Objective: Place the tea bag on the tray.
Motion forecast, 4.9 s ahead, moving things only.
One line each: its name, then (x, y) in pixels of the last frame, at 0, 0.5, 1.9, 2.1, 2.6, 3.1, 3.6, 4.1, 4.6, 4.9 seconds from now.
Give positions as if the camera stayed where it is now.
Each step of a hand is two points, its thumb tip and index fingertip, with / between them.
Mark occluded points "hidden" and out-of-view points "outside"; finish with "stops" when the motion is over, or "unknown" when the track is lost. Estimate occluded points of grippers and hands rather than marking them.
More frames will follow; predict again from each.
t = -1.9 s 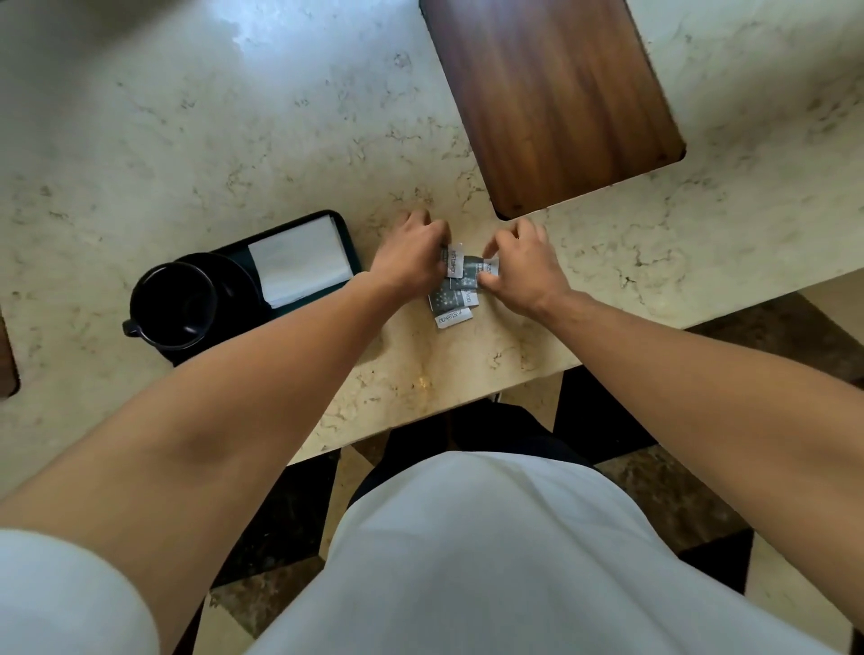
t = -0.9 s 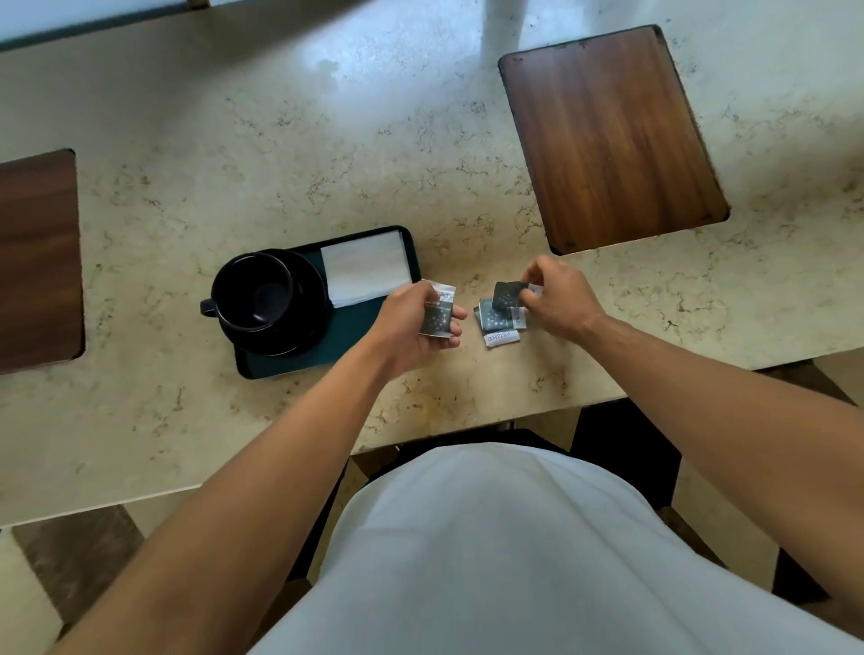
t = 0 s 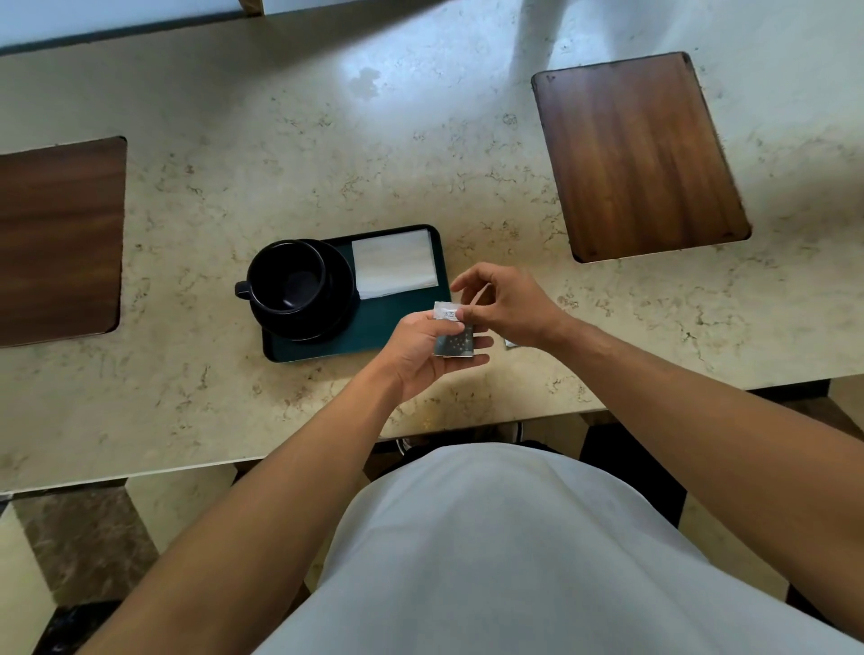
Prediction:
grey-green tea bag with white top: hidden hidden hidden hidden hidden hidden hidden (397, 332) (378, 320) (388, 316)
grey-green tea bag with white top: (520, 318) (519, 315) (450, 335) (451, 339) (449, 338) (445, 340) (441, 337) hidden hidden hidden
grey-green tea bag with white top: (512, 343) (512, 343) (512, 343) (513, 325) (518, 334) (521, 338) (470, 307) (435, 325) (415, 316) (421, 311)
left hand: (463, 330)/(472, 319) (451, 334)/(457, 327) (452, 343)/(465, 327) (455, 346)/(465, 329) (454, 339)/(461, 326) (447, 339)/(453, 328) (440, 333)/(448, 326) (416, 337)/(421, 322) (389, 324)/(392, 311) (393, 315)/(387, 309)
right hand: (457, 311)/(456, 292) (522, 314)/(531, 291) (489, 286)/(489, 281) (513, 325)/(517, 294) (518, 344)/(508, 309) (517, 343)/(511, 319) (477, 300)/(481, 304) (436, 322)/(443, 322) (416, 313)/(422, 319) (421, 308)/(427, 313)

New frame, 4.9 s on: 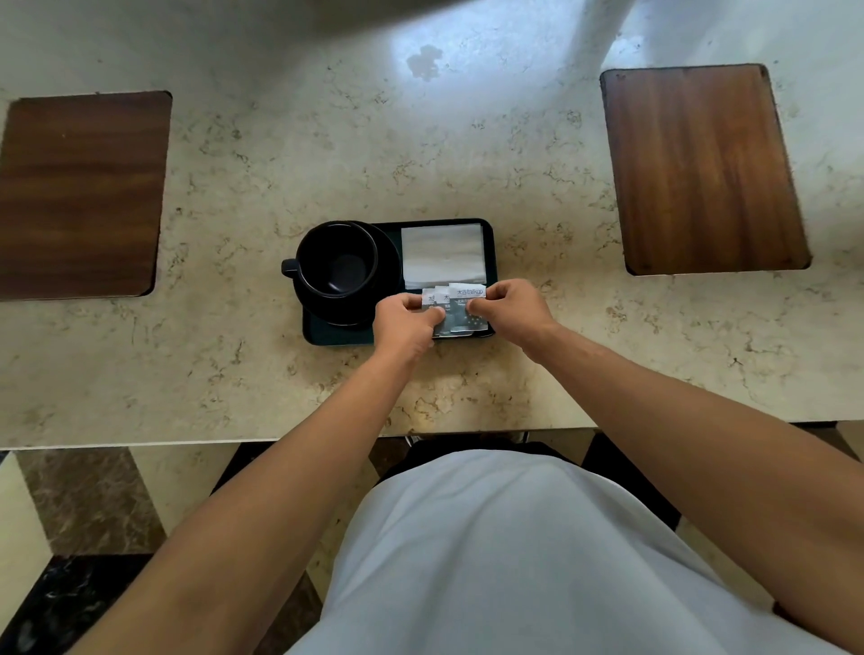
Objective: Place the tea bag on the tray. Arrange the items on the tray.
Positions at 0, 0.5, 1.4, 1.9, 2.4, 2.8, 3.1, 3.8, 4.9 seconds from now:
grey-green tea bag with white top: (467, 308) (471, 303) (471, 300) (476, 303) (472, 304) (468, 305) (462, 311) hidden (225, 277)
left hand: (440, 309)/(434, 303) (442, 301)/(441, 299) (441, 324)/(433, 304) (445, 322)/(438, 308) (443, 326)/(437, 310) (442, 325)/(436, 310) (436, 320)/(431, 304) (378, 325)/(376, 312) (291, 282)/(296, 274)
right hand: (469, 305)/(475, 310) (472, 299)/(481, 312) (475, 296)/(488, 298) (479, 313)/(482, 283) (470, 312)/(473, 285) (459, 312)/(472, 283) (457, 305)/(470, 278) (407, 293)/(413, 253) (395, 258)/(396, 241)

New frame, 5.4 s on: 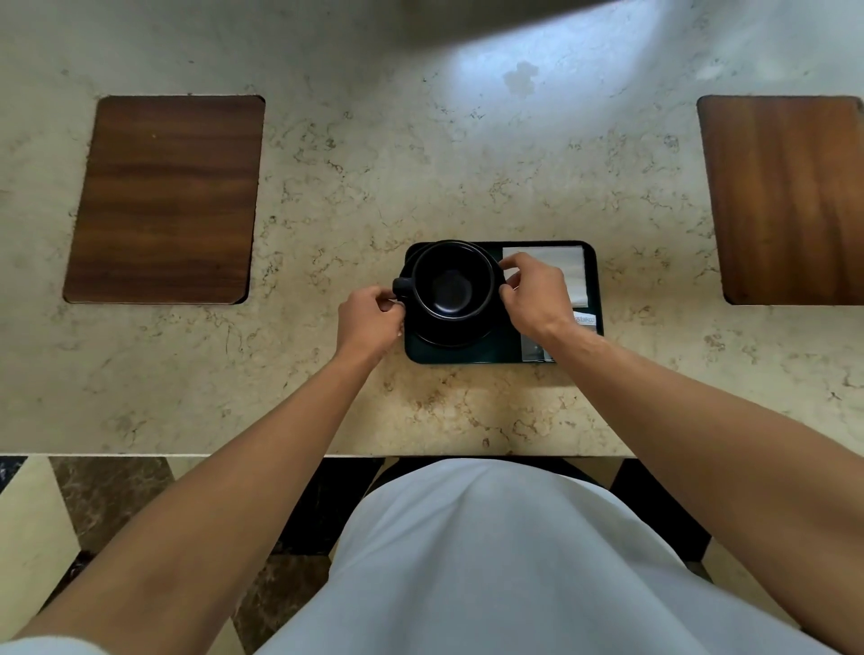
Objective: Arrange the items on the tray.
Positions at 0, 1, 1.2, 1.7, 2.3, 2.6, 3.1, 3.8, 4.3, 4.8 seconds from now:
left hand: (395, 307)/(403, 298) (414, 319)/(412, 305) (415, 322)/(419, 302) (402, 305)/(408, 273) (402, 290)/(422, 261) (403, 302)/(414, 267) (408, 304)/(416, 268) (419, 257)/(425, 226) (508, 242)/(515, 220) (526, 277)/(524, 252)
right hand: (508, 283)/(505, 262) (492, 246)/(467, 250) (494, 245)/(466, 253) (510, 265)/(486, 272) (505, 288)/(490, 279) (509, 276)/(487, 261) (493, 295)/(482, 258) (534, 276)/(528, 253) (575, 268)/(570, 252) (582, 279)/(577, 252)

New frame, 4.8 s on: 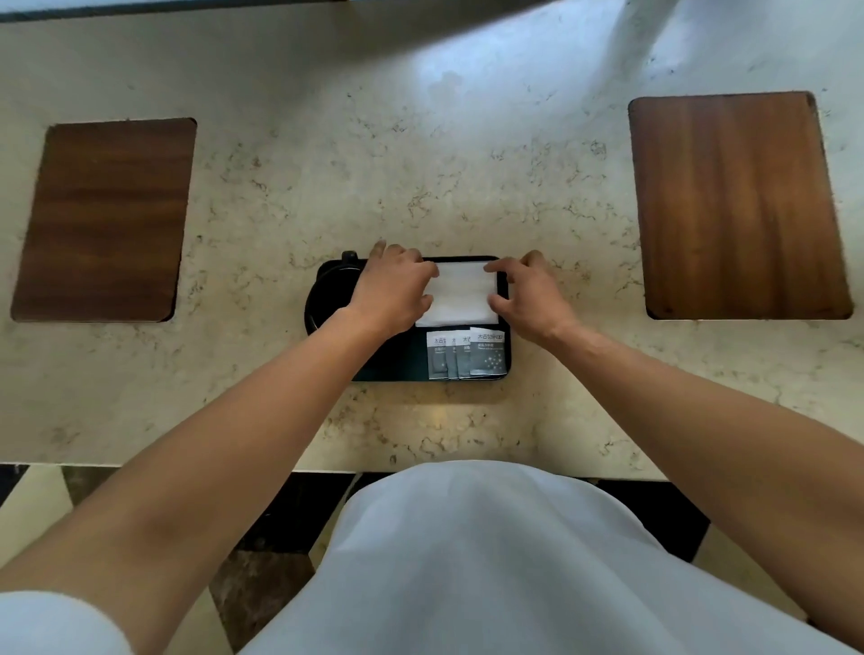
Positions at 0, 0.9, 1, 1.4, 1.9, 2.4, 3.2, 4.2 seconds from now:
left hand: (429, 294)/(432, 269) (432, 303)/(428, 277) (429, 302)/(425, 278) (425, 305)/(422, 283) (430, 296)/(430, 268) (459, 329)/(455, 298) (441, 390)/(449, 364) (441, 390)/(449, 359)
right hand: (490, 295)/(489, 267) (488, 300)/(492, 264) (488, 302)/(492, 265) (489, 305)/(492, 265) (489, 298)/(496, 261) (483, 317)/(490, 290) (465, 363)/(482, 328) (480, 357)/(493, 325)

